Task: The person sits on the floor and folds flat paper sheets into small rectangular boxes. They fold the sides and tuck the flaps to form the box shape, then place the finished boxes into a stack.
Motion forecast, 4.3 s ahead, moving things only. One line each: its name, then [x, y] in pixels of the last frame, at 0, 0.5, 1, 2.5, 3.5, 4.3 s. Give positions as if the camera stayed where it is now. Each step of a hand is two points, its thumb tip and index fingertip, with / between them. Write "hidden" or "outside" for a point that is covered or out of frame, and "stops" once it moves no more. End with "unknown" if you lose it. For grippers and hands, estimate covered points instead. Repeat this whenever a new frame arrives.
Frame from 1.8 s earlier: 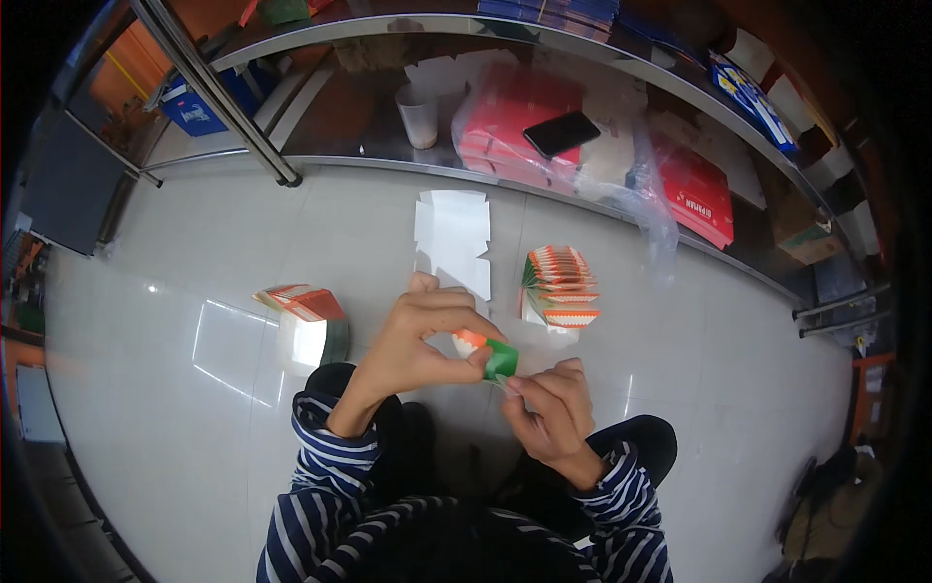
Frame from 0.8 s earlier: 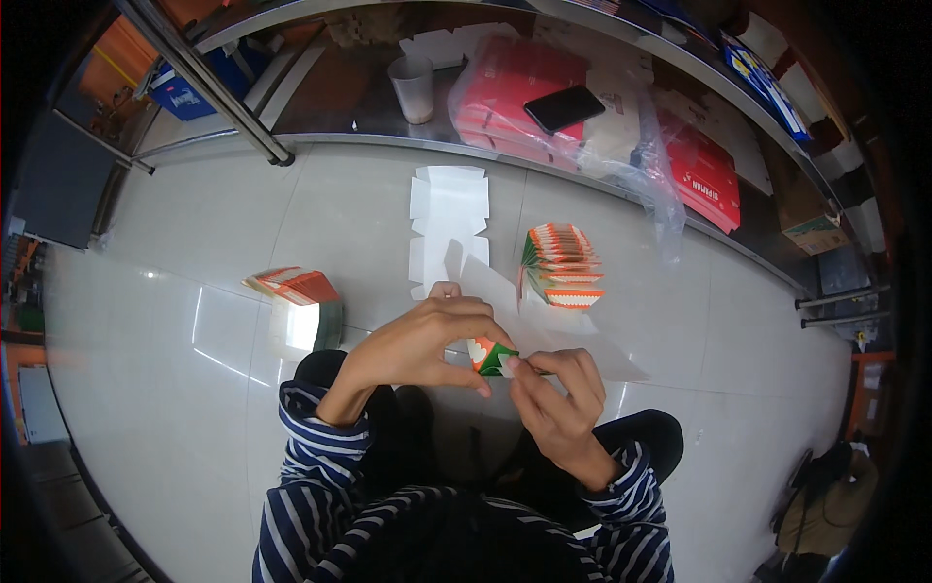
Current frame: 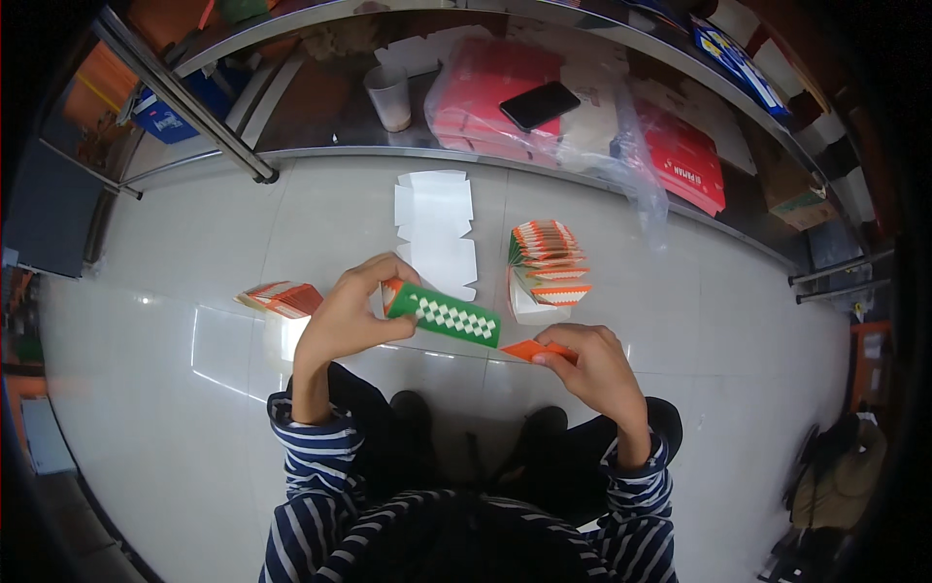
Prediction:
orange, green and white paper box: [488, 335] [496, 341] [492, 352] [475, 343] [506, 333] [512, 343]
left hand: [417, 321]/[422, 288] [480, 337]/[484, 329] [484, 360]/[499, 354] [487, 394]/[491, 386] [492, 328]/[497, 307] [519, 345]/[523, 326]
right hand: [540, 360]/[545, 344] [550, 342]/[548, 326] [534, 387]/[527, 383] [505, 378]/[524, 350] [571, 329]/[578, 297] [568, 300]/[567, 301]

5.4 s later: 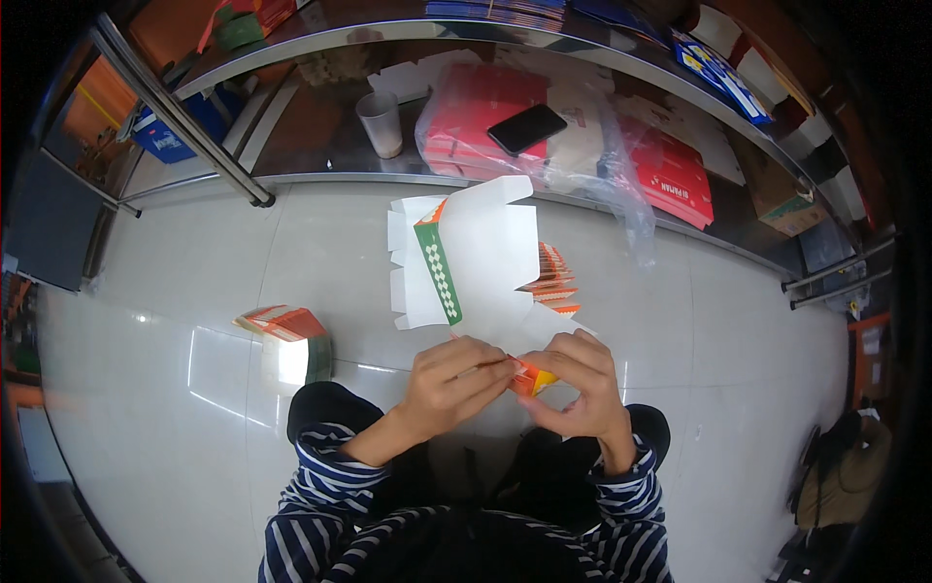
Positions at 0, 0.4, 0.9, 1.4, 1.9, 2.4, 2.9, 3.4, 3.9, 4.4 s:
orange, green and white paper box: [495, 284] [484, 354] [492, 349] [498, 318] [501, 362] [478, 328] [488, 374] [493, 364] [493, 333] [505, 330]
left hand: [506, 377]/[509, 363] [462, 340]/[469, 309] [486, 336]/[478, 304] [483, 370]/[493, 345] [495, 413]/[496, 385] [432, 316]/[445, 280] [479, 380]/[480, 356] [471, 406]/[474, 388] [472, 387]/[486, 379] [481, 377]/[496, 367]
right hand: [529, 381]/[529, 368] [549, 345]/[573, 293] [520, 355]/[523, 334] [519, 368]/[517, 357] [499, 387]/[510, 348] [541, 365]/[543, 328] [516, 370]/[523, 359] [509, 375]/[507, 369] [508, 372]/[511, 366] [515, 377]/[516, 363]

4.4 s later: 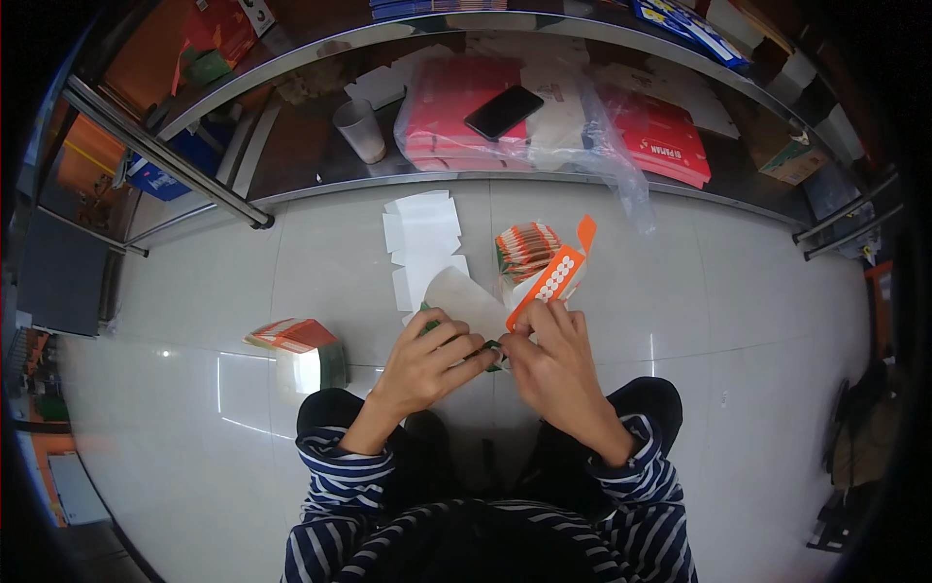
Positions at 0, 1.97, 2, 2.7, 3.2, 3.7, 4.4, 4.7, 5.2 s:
orange, green and white paper box: [495, 313] [480, 332] [480, 332] [516, 321] [506, 334] [492, 341] [468, 290] [471, 284] [472, 277]
left hand: [477, 364]/[490, 352] [471, 370]/[472, 297] [471, 369]/[473, 298] [464, 390]/[462, 293] [484, 354]/[483, 313] [488, 348]/[486, 334] [487, 359]/[483, 362] [489, 357]/[486, 357] [494, 354]/[492, 337]
right hand: [512, 360]/[511, 346] [486, 351]/[490, 326] [486, 351]/[491, 323] [557, 281]/[570, 252] [536, 304]/[542, 284] [526, 316]/[519, 310] [523, 352]/[508, 343] [519, 365]/[512, 343] [518, 359]/[510, 345]

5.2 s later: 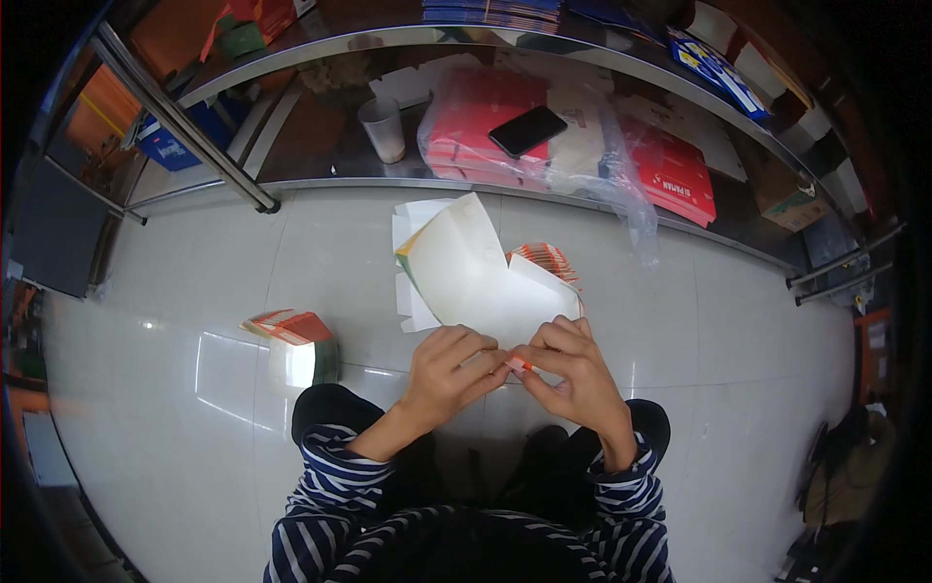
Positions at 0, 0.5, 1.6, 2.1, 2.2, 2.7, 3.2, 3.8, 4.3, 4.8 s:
orange, green and white paper box: [489, 291] [505, 321] [508, 403] [490, 387] [511, 357] [597, 349] [579, 350] [643, 311] [609, 386] [580, 368]
left hand: [501, 369]/[503, 352] [456, 332]/[469, 297] [469, 324]/[466, 293] [487, 300]/[482, 290] [525, 273]/[516, 260] [626, 303]/[632, 283] [623, 295]/[623, 285] [621, 338]/[630, 318] [551, 349]/[562, 277] [568, 295]/[553, 271]
right hand: [526, 376]/[519, 362] [533, 351]/[572, 267] [565, 312]/[564, 299] [565, 301]/[564, 279] [599, 291]/[591, 270] [672, 319]/[670, 304] [654, 338]/[652, 315] [689, 345]/[691, 333] [666, 363]/[663, 355] [635, 351]/[626, 341]

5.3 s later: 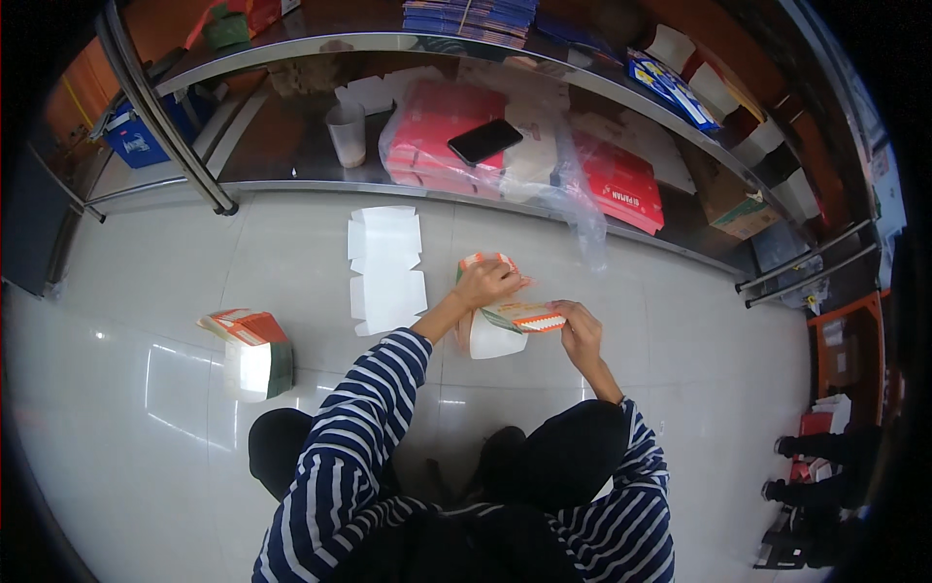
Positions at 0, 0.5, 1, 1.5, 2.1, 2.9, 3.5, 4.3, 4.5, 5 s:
orange, green and white paper box: [507, 326] [496, 320] stops
orange, green and white paper box: [386, 268] [386, 268] [386, 268] [388, 268] [322, 199] [451, 317] [426, 257] [465, 218] [467, 199] [458, 235]
left hand: [525, 285]/[519, 280] [514, 280]/[513, 276] [491, 279]/[485, 265] [404, 329]/[410, 316] [319, 180]/[314, 173] [436, 315]/[455, 275] [451, 316]/[461, 287] [454, 310]/[462, 283] [414, 262]/[417, 239] [458, 268]/[459, 259]
right hand: [563, 319]/[553, 309] [525, 315]/[535, 302] [461, 342]/[463, 316] [469, 338]/[465, 326] [424, 199]/[427, 147] [487, 334]/[512, 332] [480, 318]/[489, 308] [479, 291]/[499, 252] [508, 268]/[535, 230] [502, 280]/[497, 266]

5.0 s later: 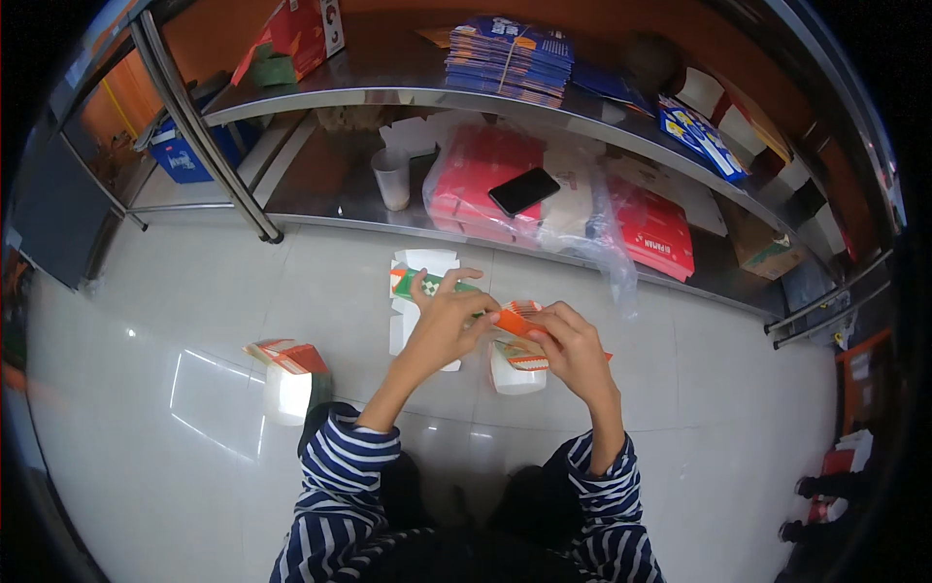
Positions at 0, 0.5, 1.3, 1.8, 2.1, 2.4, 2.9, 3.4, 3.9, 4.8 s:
orange, green and white paper box: [495, 312] [474, 324] [469, 319] [475, 315] [470, 318] [472, 318] [479, 308] [474, 310] [472, 307] [503, 262]
left hand: [495, 323]/[495, 314] [484, 338]/[486, 335] [490, 346]/[487, 338] [487, 339]/[492, 336] [486, 345]/[490, 339] [490, 346]/[491, 342] [500, 356]/[496, 346] [471, 367]/[476, 349] [476, 361]/[478, 339] [496, 308]/[434, 227]
right hand: [534, 335]/[530, 322] [514, 358]/[509, 352] [504, 358]/[502, 354] [510, 349]/[506, 346] [508, 352]/[504, 347] [505, 354]/[504, 347] [506, 355]/[506, 347] [486, 351]/[502, 329] [489, 351]/[494, 342] [550, 347]/[555, 342]

